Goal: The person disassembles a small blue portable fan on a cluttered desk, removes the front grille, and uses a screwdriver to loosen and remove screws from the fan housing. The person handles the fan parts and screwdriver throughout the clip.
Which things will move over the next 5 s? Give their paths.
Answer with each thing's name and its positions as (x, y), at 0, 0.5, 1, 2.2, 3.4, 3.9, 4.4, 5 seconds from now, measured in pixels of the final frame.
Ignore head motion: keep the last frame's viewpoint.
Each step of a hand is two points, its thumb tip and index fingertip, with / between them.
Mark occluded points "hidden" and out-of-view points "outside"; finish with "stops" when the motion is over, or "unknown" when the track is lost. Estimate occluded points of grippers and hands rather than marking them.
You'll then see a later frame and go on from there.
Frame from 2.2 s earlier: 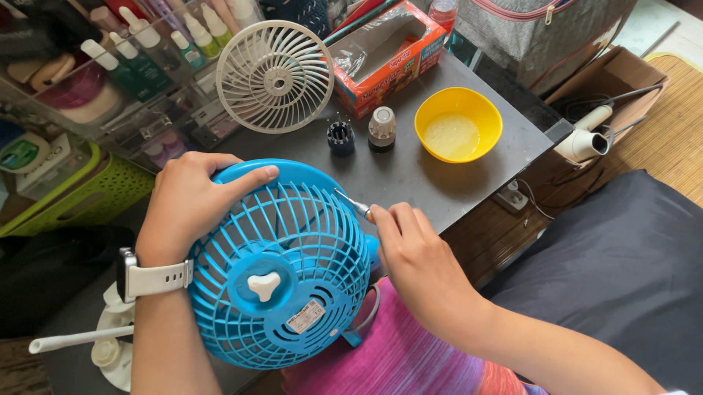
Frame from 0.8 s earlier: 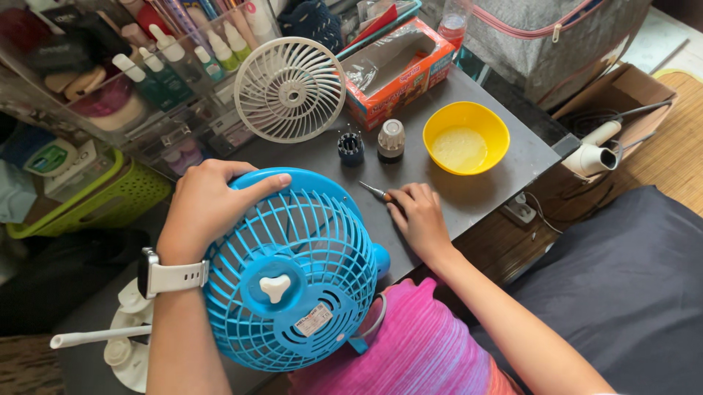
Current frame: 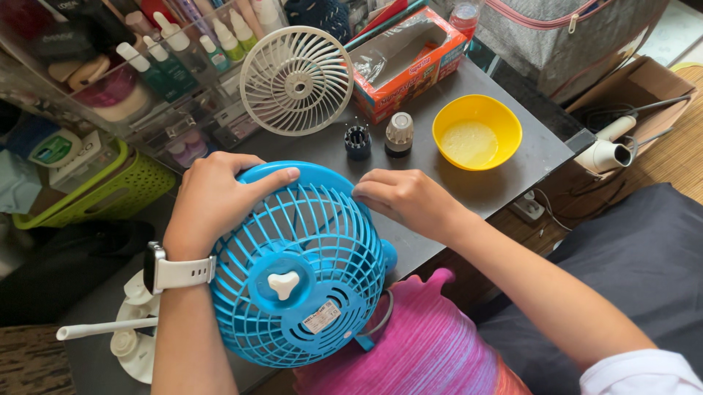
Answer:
green and orange screwdriver: hidden hidden hidden (415, 227) (391, 231) (403, 233) (377, 232) (454, 213)
right hand: (363, 204)/(359, 194) (361, 206)/(361, 192) (373, 214)/(365, 195) (420, 237)/(428, 225) (398, 268)/(385, 259) (403, 255)/(419, 231) (389, 284)/(387, 279) (416, 217)/(418, 205)

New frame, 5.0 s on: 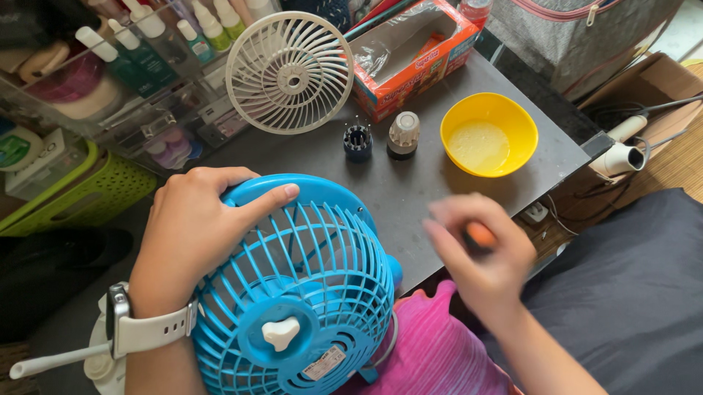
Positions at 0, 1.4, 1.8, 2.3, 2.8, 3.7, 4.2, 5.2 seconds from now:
blue portable fan: (294, 289) (299, 260) (227, 338) (227, 338) (227, 338) (271, 316) (269, 367) (272, 329)
green and orange screwdriver: (475, 236) (447, 239) (328, 365) (315, 380) (363, 242) (427, 236) outside outside
small metal screw: (360, 210) (386, 231) outside hidden hidden hidden hidden hidden
left hand: (289, 194)/(265, 195) (271, 173)/(265, 176) outside outside outside (164, 358)/(173, 313) outside/(156, 372) outside/(170, 349)
right hand: (429, 238)/(433, 225) (407, 237)/(402, 228) (288, 382)/(284, 369) outside/(258, 374) (326, 260)/(327, 227) (393, 243)/(382, 223) outside outside

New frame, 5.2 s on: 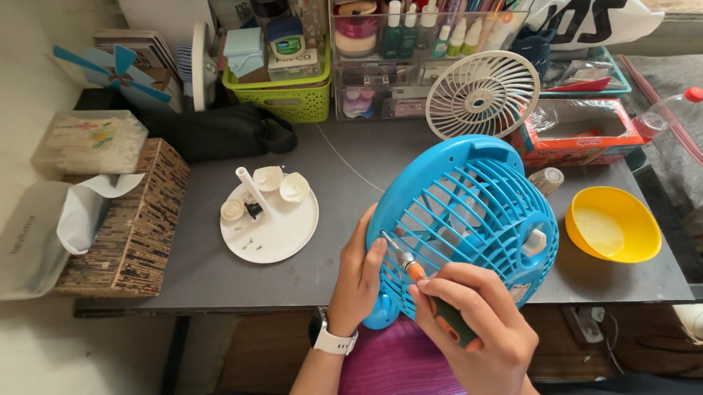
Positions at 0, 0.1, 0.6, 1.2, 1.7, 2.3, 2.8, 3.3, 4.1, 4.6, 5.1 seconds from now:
blue portable fan: (461, 228) (463, 228) (464, 231) (461, 231) (461, 237) (461, 236) (464, 233) (463, 232) (451, 243) stops
green and orange screwdriver: (427, 284) (428, 283) (439, 275) (408, 267) (431, 253) (422, 256) (446, 267) (426, 275) (410, 262) (406, 267) (424, 257)
right hand: (414, 291)/(429, 280) (415, 292)/(429, 280) (427, 286)/(451, 269) (424, 298)/(417, 283) (425, 274)/(464, 270) (421, 288)/(448, 277) (426, 303)/(441, 264) (435, 322)/(424, 296) (421, 292)/(416, 270) (422, 300)/(415, 280) (444, 281)/(460, 251)

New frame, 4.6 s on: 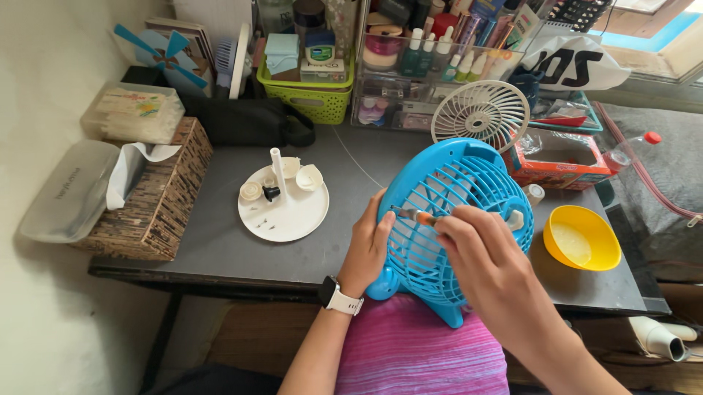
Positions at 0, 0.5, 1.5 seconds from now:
right hand: (441, 250)/(440, 230) (453, 248)/(467, 226) (449, 261)/(464, 232)

